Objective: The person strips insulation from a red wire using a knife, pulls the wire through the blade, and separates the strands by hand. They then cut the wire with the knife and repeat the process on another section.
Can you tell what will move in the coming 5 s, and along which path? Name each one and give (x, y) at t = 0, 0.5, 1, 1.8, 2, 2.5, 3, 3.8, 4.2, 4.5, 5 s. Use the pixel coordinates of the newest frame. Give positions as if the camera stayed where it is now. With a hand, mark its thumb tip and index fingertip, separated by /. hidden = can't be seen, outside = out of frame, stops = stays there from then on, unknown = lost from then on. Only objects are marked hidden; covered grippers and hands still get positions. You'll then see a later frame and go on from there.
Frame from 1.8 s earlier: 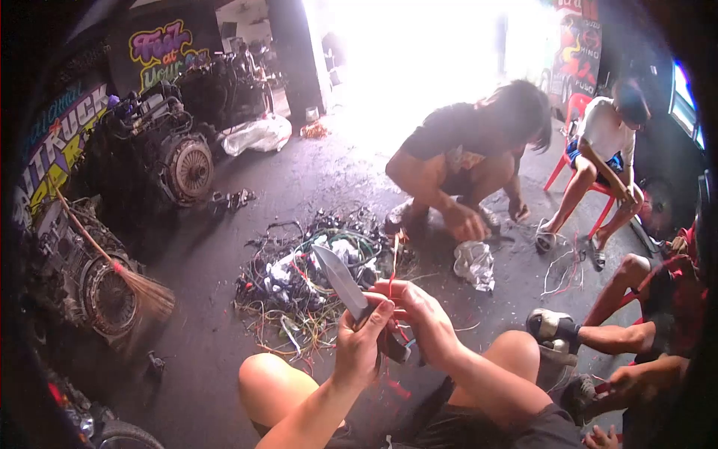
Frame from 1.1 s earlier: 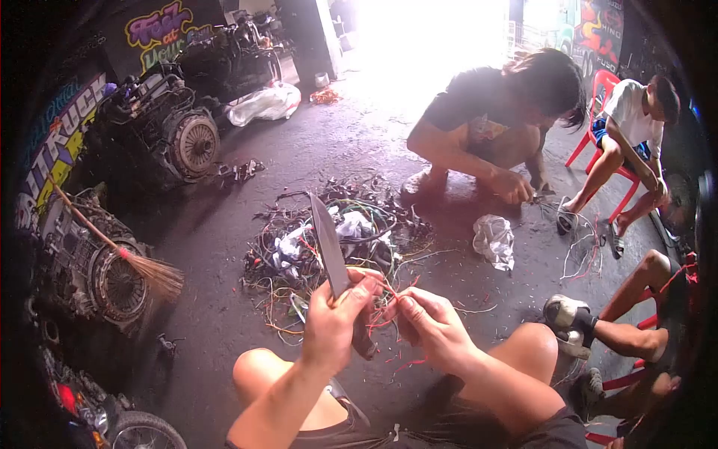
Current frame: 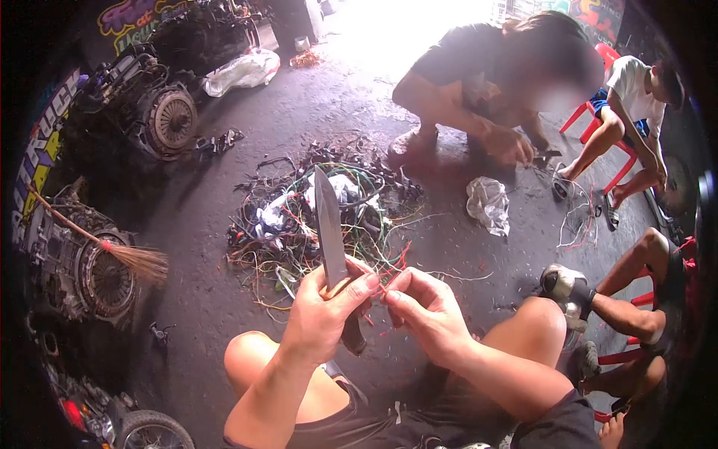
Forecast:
large serrated-back knife: (334, 267) (344, 263) (334, 268) (328, 270) (332, 271) (329, 280) (322, 268) (348, 289) (414, 292) (405, 292) (405, 292)
red wire with exposed copper: (381, 291) (387, 281) (385, 293) (379, 297) (380, 296) (378, 304) (379, 296) (403, 285) (408, 299) (405, 294) (406, 293)
left hand: (373, 276)/(372, 276) (382, 273)/(380, 273) (373, 279)/(372, 279) (367, 279)/(365, 275) (371, 282)/(368, 278) (366, 283)/(365, 279) (368, 278)/(361, 273) (349, 296)/(367, 287) (395, 329)/(387, 292) (377, 330)/(386, 290) (374, 329)/(385, 293)
right hand: (388, 294)/(390, 301) (390, 286)/(393, 292) (389, 298)/(385, 301) (386, 302)/(377, 303) (387, 301)/(380, 302) (384, 308)/(382, 310) (383, 302)/(374, 302) (402, 285)/(392, 273) (408, 289)/(394, 270) (405, 292)/(386, 273) (406, 298)/(387, 275)

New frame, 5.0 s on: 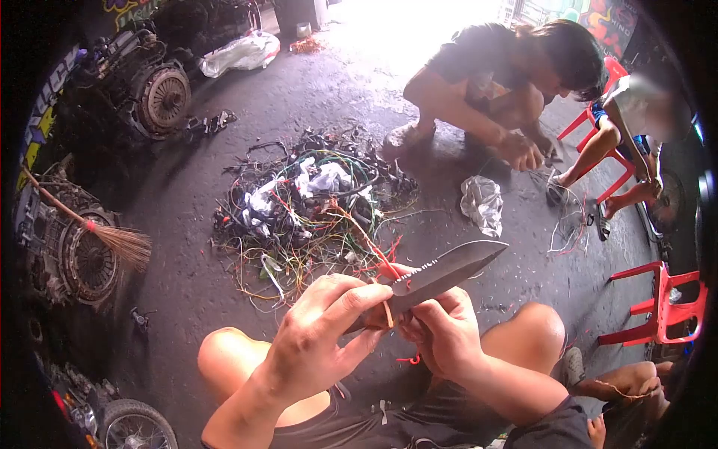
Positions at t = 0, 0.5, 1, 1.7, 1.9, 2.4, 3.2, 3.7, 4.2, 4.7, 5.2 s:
large serrated-back knife: (411, 290) (411, 292) (412, 295) (416, 295) (416, 293) (412, 291) (411, 286) (401, 281) (381, 265) (407, 287) (394, 283)
left hand: (374, 329)/(391, 291) (375, 331)/(387, 295) (375, 334)/(375, 297) (373, 339)/(393, 304) (372, 337)/(394, 303) (375, 330)/(390, 296) (369, 324)/(389, 294) (364, 320)/(381, 292) (361, 310)/(366, 277) (371, 325)/(389, 286) (380, 325)/(378, 284)
right hand: (411, 297)/(389, 270) (413, 312)/(388, 276) (400, 321)/(381, 275) (406, 323)/(385, 289) (409, 320)/(386, 298) (401, 313)/(386, 297) (403, 307)/(381, 290) (399, 304)/(388, 300) (415, 291)/(389, 268) (418, 298)/(395, 288) (414, 298)/(389, 277)

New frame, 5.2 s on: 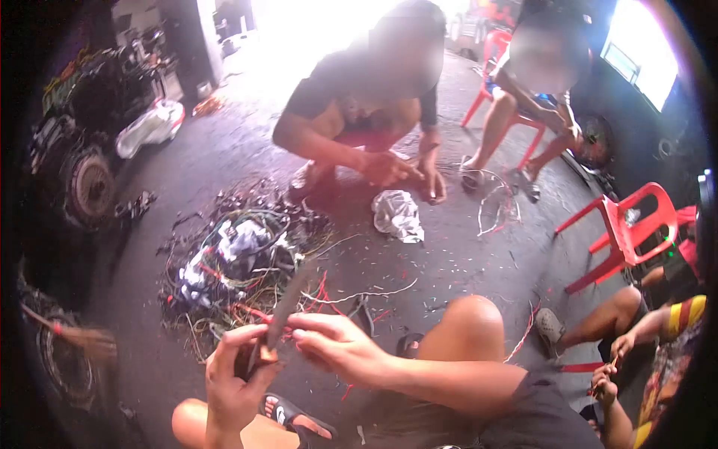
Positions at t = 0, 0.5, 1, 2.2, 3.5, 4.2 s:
large serrated-back knife: (277, 326) (239, 309) (275, 310) (286, 342) (286, 340) (292, 345)
left hand: (280, 362)/(262, 329) (270, 336)/(257, 318) (277, 344)/(265, 318) (267, 345)/(261, 336) (256, 334)/(250, 330) (281, 350)/(265, 338)
right hand: (295, 334)/(274, 321) (293, 352)/(272, 319) (290, 351)/(279, 334) (292, 335)/(275, 323) (298, 341)/(287, 342) (297, 346)/(278, 327)

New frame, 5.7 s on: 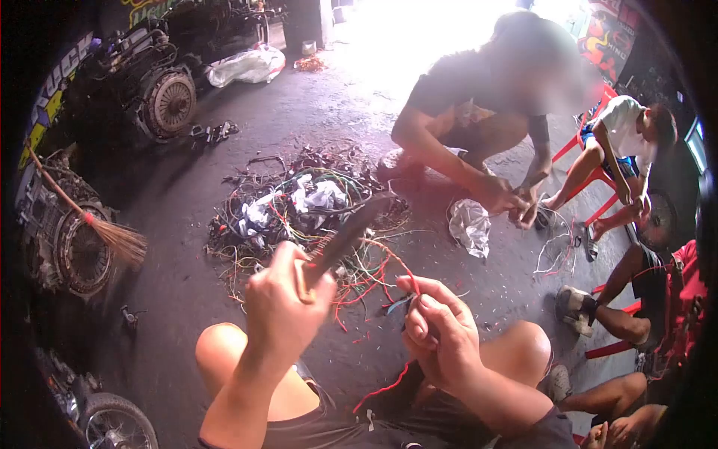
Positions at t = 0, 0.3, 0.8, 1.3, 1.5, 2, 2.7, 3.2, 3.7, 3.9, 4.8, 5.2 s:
large serrated-back knife: (325, 260) (370, 295) (395, 305) (396, 303) (396, 303) (387, 292) (392, 313) (391, 306) (393, 307) (393, 306) (325, 267) (328, 270)
red wire with exposed copper: (417, 294) (406, 288) (393, 296) (391, 296) (390, 297) (389, 289) (395, 302) (386, 300) (386, 301) (386, 300) (382, 293) (373, 299)
left hand: (324, 272)/(306, 270) (361, 304)/(344, 286) (379, 302)/(367, 287) (377, 299)/(368, 286) (372, 295)/(366, 287) (362, 275)/(356, 275) (375, 316)/(361, 296) (372, 309)/(361, 287) (381, 314)/(363, 291) (378, 305)/(363, 291) (362, 281)/(364, 278) (365, 285)/(363, 289)
right hand: (422, 300)/(400, 279) (415, 294)/(396, 274) (408, 297)/(399, 287) (404, 295)/(390, 284) (403, 292)/(392, 284) (406, 296)/(400, 299) (404, 299)/(389, 286) (399, 302)/(388, 287) (395, 305)/(387, 288) (394, 305)/(386, 291) (394, 299)/(383, 296) (378, 303)/(378, 293)

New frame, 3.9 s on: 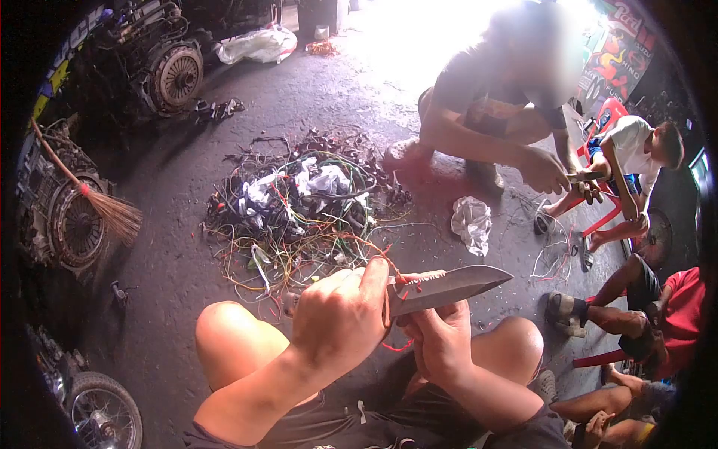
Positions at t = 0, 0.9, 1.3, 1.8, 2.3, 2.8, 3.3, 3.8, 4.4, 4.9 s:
large serrated-back knife: (409, 296) (346, 250) (347, 254) (358, 268) (359, 265) (358, 263) (372, 278) (357, 284) (374, 281) (347, 270)
red wire with exposed copper: (405, 290) (402, 282) (391, 287) (391, 295) (398, 306) (390, 297) (395, 306) (390, 309) (398, 307) (385, 305)
left hand: (393, 295)/(380, 279) (384, 268)/(385, 265) (386, 272)/(382, 277) (388, 286)/(380, 291) (396, 287)/(392, 290) (388, 290)/(382, 289) (388, 302)/(384, 302) (387, 304)/(385, 304) (396, 309)/(392, 310) (377, 293)/(372, 294)
right hand: (414, 296)/(405, 280) (413, 289)/(400, 285) (396, 292)/(396, 282) (395, 301)/(390, 298) (413, 281)/(409, 291) (396, 310)/(393, 299) (396, 310)/(395, 317) (395, 316)/(391, 316) (398, 317)/(394, 315) (396, 298)/(392, 301)

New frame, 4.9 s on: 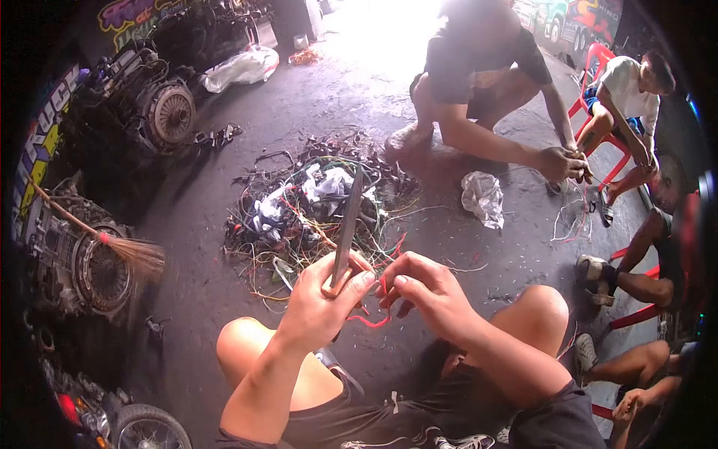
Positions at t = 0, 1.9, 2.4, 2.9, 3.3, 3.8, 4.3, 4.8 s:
large serrated-back knife: (341, 260) (325, 237) (316, 238) (309, 239) (303, 239) (346, 222) (384, 210) (355, 213)
red wire with exposed copper: (381, 287) (399, 247) (381, 250) (366, 252) (356, 253) (402, 270) (432, 262) (414, 244)
left hand: (371, 277)/(368, 279) (364, 246)/(367, 235) unknown
right hand: (391, 279)/(389, 283) (407, 257)/(399, 250) unknown

